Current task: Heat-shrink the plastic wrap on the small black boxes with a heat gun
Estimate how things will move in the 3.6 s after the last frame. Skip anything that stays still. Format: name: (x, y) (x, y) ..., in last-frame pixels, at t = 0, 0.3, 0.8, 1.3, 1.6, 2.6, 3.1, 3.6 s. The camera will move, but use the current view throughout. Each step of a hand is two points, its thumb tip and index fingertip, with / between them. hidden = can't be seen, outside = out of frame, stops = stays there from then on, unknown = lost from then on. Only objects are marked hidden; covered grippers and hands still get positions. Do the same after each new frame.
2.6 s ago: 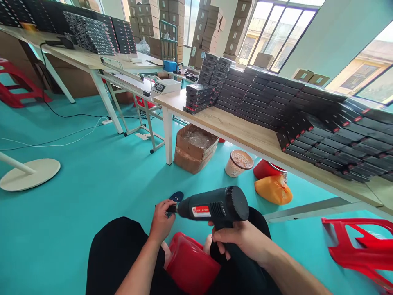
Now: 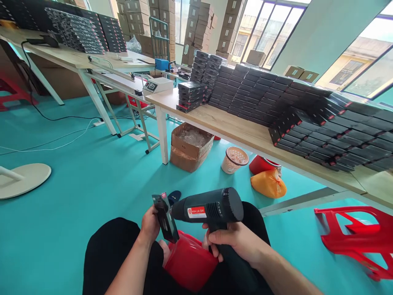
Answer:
black heat gun: (212, 209) (215, 241) (202, 219) (213, 192) (213, 191) (205, 227) (220, 219) (208, 192)
small black cable box: (166, 218) (158, 223) (165, 221) (171, 223) (170, 223) (164, 218) (161, 216) (168, 227)
left hand: (159, 209)/(163, 205) (152, 200)/(165, 199) (161, 204)/(172, 201) (165, 204)/(173, 207) (165, 204)/(173, 208) unknown
right hand: (209, 238)/(205, 234) (225, 273)/(219, 271) (209, 240)/(205, 237) (200, 212)/(199, 207) (203, 212)/(201, 208) (206, 249)/(203, 255) (213, 247)/(208, 247) (206, 213)/(204, 210)

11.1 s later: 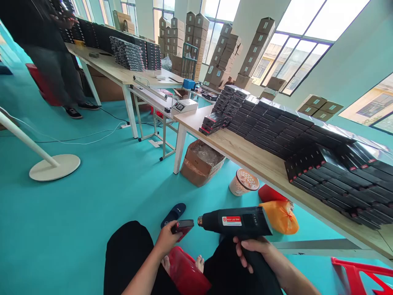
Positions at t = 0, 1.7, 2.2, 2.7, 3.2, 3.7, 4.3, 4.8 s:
black heat gun: (239, 224) (220, 234) (218, 237) (236, 250) (224, 233) (238, 234) (224, 243) (217, 230)
right hand: (241, 242)/(234, 244) (216, 254)/(214, 252) (218, 265)/(218, 266) (234, 261)/(225, 263) (216, 260)/(214, 264) (239, 245)/(231, 244) (219, 278)/(220, 286) (217, 262)/(216, 260)

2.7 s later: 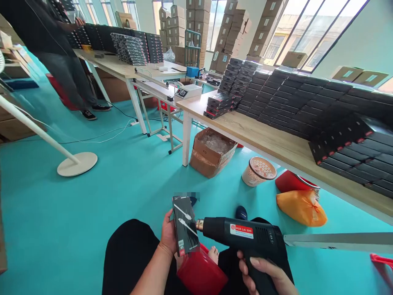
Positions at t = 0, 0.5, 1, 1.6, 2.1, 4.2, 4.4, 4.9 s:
black heat gun: (249, 238) (233, 219) (251, 221) (234, 230) (225, 216) (221, 231) (215, 225) (229, 193)
left hand: (175, 208)/(189, 209) (179, 208)/(187, 210) (183, 212)/(195, 209) (172, 208)/(184, 203) (183, 210)/(193, 211) stops
right hand: (247, 250)/(236, 252) (224, 248)/(222, 252) (252, 233)/(242, 232) (228, 268)/(230, 277) (225, 250)/(223, 248) (228, 266)/(233, 270) (219, 256)/(220, 262) (220, 220)/(217, 214)

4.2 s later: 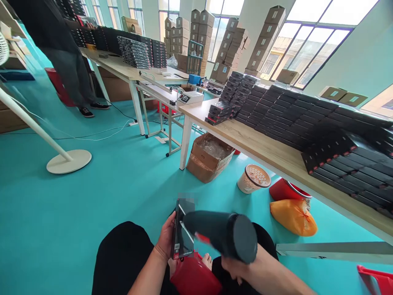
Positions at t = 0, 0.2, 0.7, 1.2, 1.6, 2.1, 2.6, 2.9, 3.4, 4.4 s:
black heat gun: (222, 233) (216, 227) (230, 195) (226, 223) (228, 251) (223, 225) (222, 237) (235, 204) (240, 250) (209, 234)
small black cable box: (184, 229) (183, 232) (186, 230) (182, 225) (182, 226) (181, 223) (181, 226) (183, 227) (174, 218) hidden
left hand: (179, 212)/(189, 216) (179, 213)/(188, 215) (180, 213)/(190, 215) (177, 211)/(186, 211) (175, 211)/(186, 209) (175, 211)/(184, 208) (178, 212)/(187, 211) (177, 213)/(188, 213) (166, 207)/(177, 205) unknown
right hand: (229, 267)/(234, 272) (221, 257)/(221, 263) (222, 222)/(218, 216) (239, 258)/(232, 251) (244, 287)/(242, 286) (222, 265)/(225, 275) (226, 273)/(227, 280) (233, 229)/(228, 222) (237, 287)/(235, 292) (213, 266)/(217, 279)

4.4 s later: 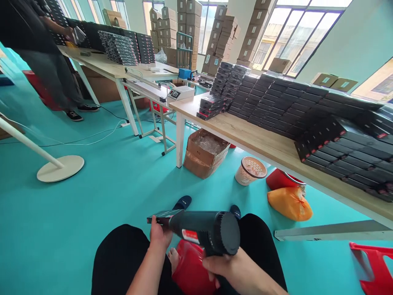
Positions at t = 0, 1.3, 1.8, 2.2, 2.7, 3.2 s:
black heat gun: (207, 231) (245, 237) (235, 212) (228, 198) (246, 245) (247, 221)
small black cable box: hidden (175, 215) (187, 232) (186, 236) (175, 228) (180, 234)
right hand: (212, 263)/(216, 275) (250, 265)/(238, 261) (233, 231)/(227, 230) (226, 219)/(223, 217) (250, 270)/(239, 269) (248, 232)/(239, 232)

